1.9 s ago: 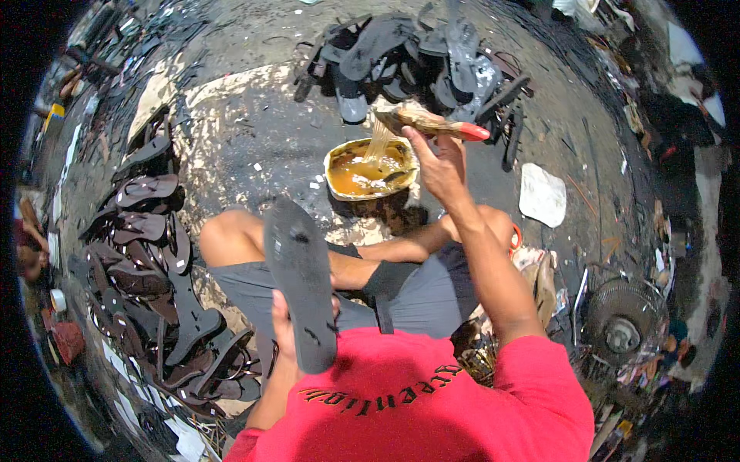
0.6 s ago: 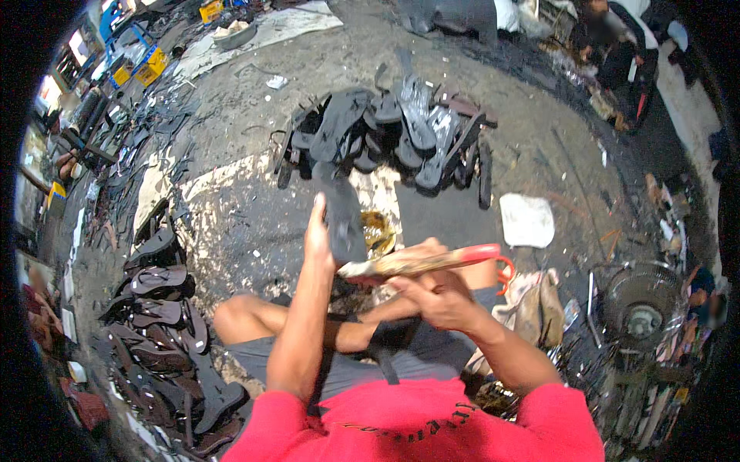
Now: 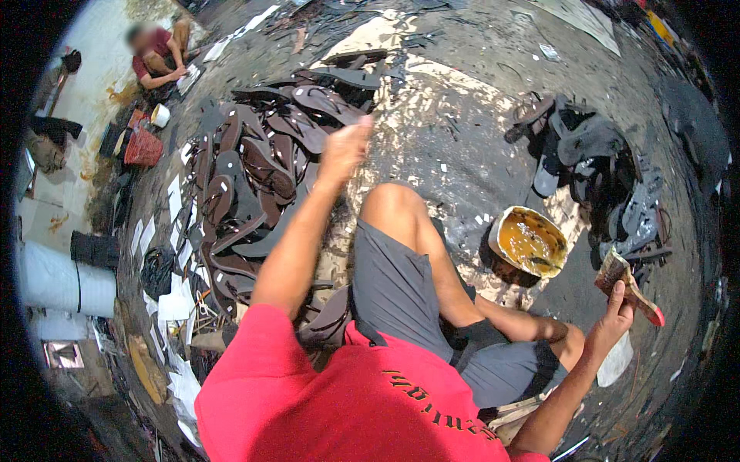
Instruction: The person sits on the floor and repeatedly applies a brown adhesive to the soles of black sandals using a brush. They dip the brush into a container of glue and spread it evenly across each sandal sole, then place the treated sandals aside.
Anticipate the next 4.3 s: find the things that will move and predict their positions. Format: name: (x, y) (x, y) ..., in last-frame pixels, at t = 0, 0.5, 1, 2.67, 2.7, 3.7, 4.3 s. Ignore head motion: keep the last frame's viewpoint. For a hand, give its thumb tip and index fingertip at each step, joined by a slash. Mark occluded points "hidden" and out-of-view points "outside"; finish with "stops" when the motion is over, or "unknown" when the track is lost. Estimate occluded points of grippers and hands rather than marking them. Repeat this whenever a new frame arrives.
red-tipped glue brush: (628, 289) (597, 248) (591, 248) (593, 259) (583, 261) (528, 252) (627, 310)
black-soled brown sandal: hidden (318, 128) (388, 223) (440, 292) (446, 281) (507, 203) (505, 103)
left hand: (371, 123)/(373, 135) (309, 99)/(305, 110) (393, 246)/(390, 196) (416, 271)/(452, 283) (423, 265)/(458, 279) (495, 176)/(529, 220) (501, 111)/(501, 113)
right hand: (623, 283)/(622, 276) (575, 246)/(576, 241) (569, 262)/(576, 252) (560, 260)/(568, 253) (564, 264)/(572, 260) (502, 273)/(510, 254) (618, 301)/(613, 302)

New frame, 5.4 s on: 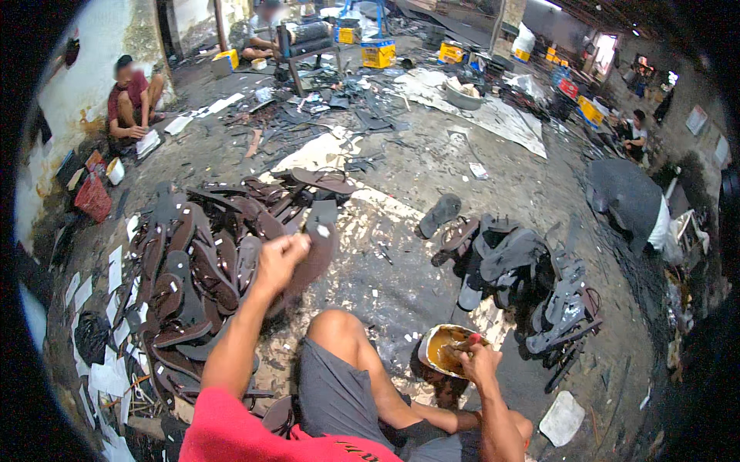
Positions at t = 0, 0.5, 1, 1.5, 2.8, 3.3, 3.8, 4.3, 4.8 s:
red-tipped glue brush: (465, 346) (578, 353) (465, 373) (492, 350) (525, 340) (479, 350) (443, 358) (538, 372) (475, 347)
black-soled brown sandal: (305, 263) (352, 326) (404, 377) (415, 385) (377, 403) (418, 333) (424, 325) (441, 218) (441, 218)
left hand: (303, 248)/(304, 242) (372, 362)/(358, 304) (379, 348)/(427, 344) (388, 353)/(435, 348) (364, 398)/(386, 401) (404, 312)/(435, 316) (419, 308)/(454, 322) (392, 205)/(375, 200) (270, 201)/(266, 186)
right hand: (462, 349)/(472, 342) (568, 349)/(566, 342) (439, 380)/(448, 362) (467, 357)/(469, 343) (504, 349)/(508, 344) (442, 367)/(446, 353) (427, 370)/(433, 351) (518, 371)/(524, 362) (464, 353)/(475, 350)

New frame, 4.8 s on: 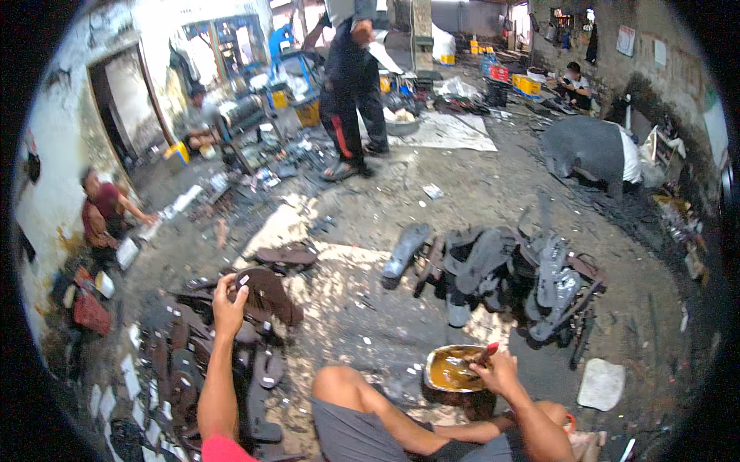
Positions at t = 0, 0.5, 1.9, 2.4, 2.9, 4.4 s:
red-tipped glue brush: (480, 357) (509, 363) (463, 352) (478, 385) (443, 368) (548, 343)
black-soled brown sandal: (266, 295) (333, 405) (380, 455) (400, 361) (402, 386) (405, 251)
left hand: (243, 288)/(236, 274) (338, 405)/(328, 383) (353, 446)/(390, 438) (388, 359)/(419, 358) (396, 354)/(429, 354) (176, 406)/(165, 389)
right hand: (471, 366)/(482, 359) (512, 367)/(519, 359) (465, 362)/(469, 354) (458, 390)/(456, 383) (435, 392)/(437, 375) (538, 343)/(536, 344)

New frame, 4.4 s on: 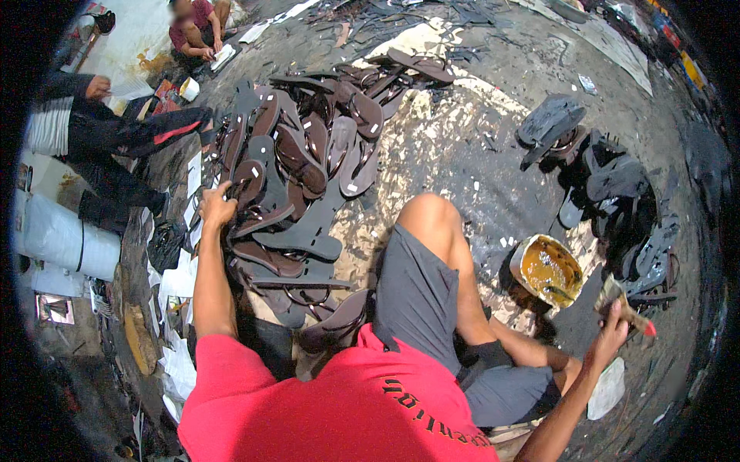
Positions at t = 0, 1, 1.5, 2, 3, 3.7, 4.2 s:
red-tipped glue brush: (624, 308) (605, 291) (539, 285) (560, 270) (617, 310) (544, 259) (620, 349)
black-soled brown sandal: (244, 187) (523, 292) (544, 321) (523, 302) (542, 261) (576, 275) (611, 148)
left hand: (233, 203)/(227, 183) (489, 230)/(508, 234) (475, 233)/(535, 269) (474, 231)/(520, 245) (488, 214)/(525, 241) (518, 232)/(553, 254) (563, 129)/(553, 129)
right hand: (620, 301)/(614, 300) (588, 275)/(581, 264) (509, 291)/(524, 276) (532, 274)/(539, 257) (596, 299)/(590, 294) (527, 280)/(536, 264) (609, 330)/(614, 324)

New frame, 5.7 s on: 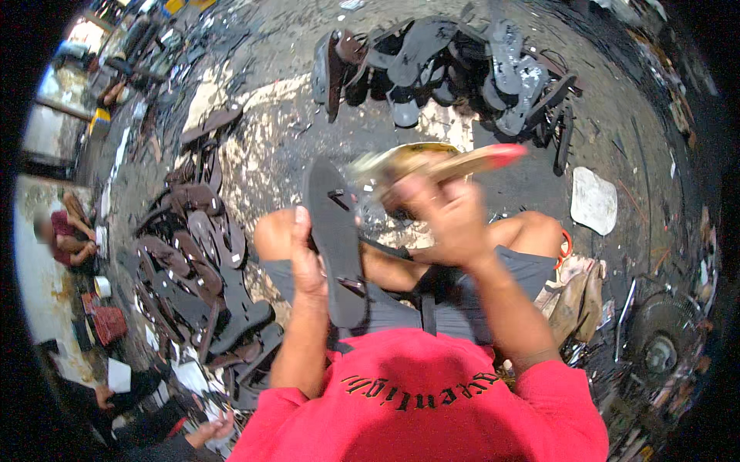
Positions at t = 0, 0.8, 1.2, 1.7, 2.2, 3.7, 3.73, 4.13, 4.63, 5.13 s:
red-tipped glue brush: (439, 169) (419, 164) (496, 161) (410, 195) (394, 232) (494, 168) (510, 159) (518, 114) (360, 192) (461, 143)
black-soled brown sandal: (336, 243) (365, 298) (352, 209) (331, 158) (356, 172) (363, 39) stops
black-soled brown sandal: hidden hidden hidden hidden hidden (265, 279) (269, 282) (267, 256) (335, 261) (363, 305)
left hand: (291, 214)/(321, 200) (316, 281)/(376, 259) (322, 212)/(359, 202) (313, 163)/(356, 145) (331, 150)/(385, 152) (267, 251)/(257, 243) (278, 259)/(264, 244) (290, 254)/(261, 218) (285, 242)/(317, 212) (312, 298)/(369, 262)
right hand: (403, 177)/(398, 170) (422, 170)/(428, 167) (486, 165)/(489, 155) (378, 218)/(374, 196) (383, 255)/(372, 240) (503, 171)/(502, 164) (509, 165)/(509, 157) (496, 117)/(493, 113) (343, 218)/(336, 195) (426, 162)/(424, 152)

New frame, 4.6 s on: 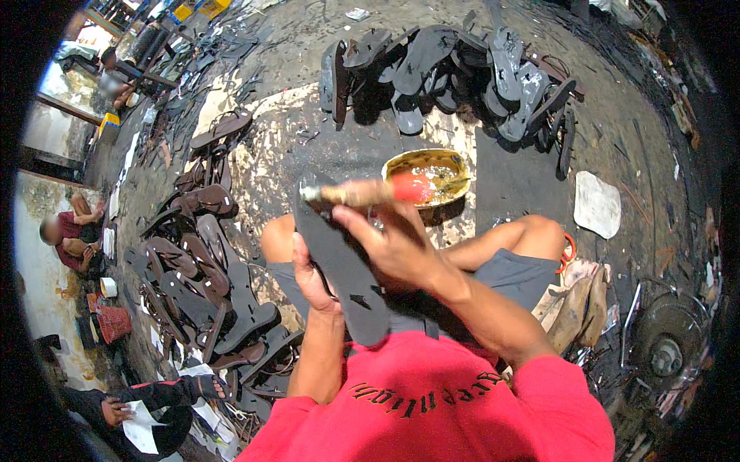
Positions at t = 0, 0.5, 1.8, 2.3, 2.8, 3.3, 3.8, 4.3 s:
red-tipped glue brush: (364, 193) (461, 147) (407, 203) (563, 199) (452, 148) (413, 176) (490, 136) (460, 140)
black-soled brown sandal: (340, 260) (366, 303) (368, 178) (430, 43) stops
black-soled brown sandal: hidden hidden hidden hidden (223, 245) (245, 234) (289, 248) (284, 263)
left hand: (292, 241)/(323, 214) (317, 297)/(373, 263) (347, 176)/(400, 165) (361, 60)/(366, 68) (251, 272)/(233, 265) (219, 258)/(203, 240) (243, 268)/(242, 257) (283, 261)/(263, 225)
right hand: (348, 218)/(341, 196) (427, 165)/(426, 156) (388, 224)/(383, 204) (539, 196)/(536, 191) (438, 157)/(434, 155) (413, 183)/(416, 172) (477, 156)/(489, 148) (442, 151)/(438, 143)

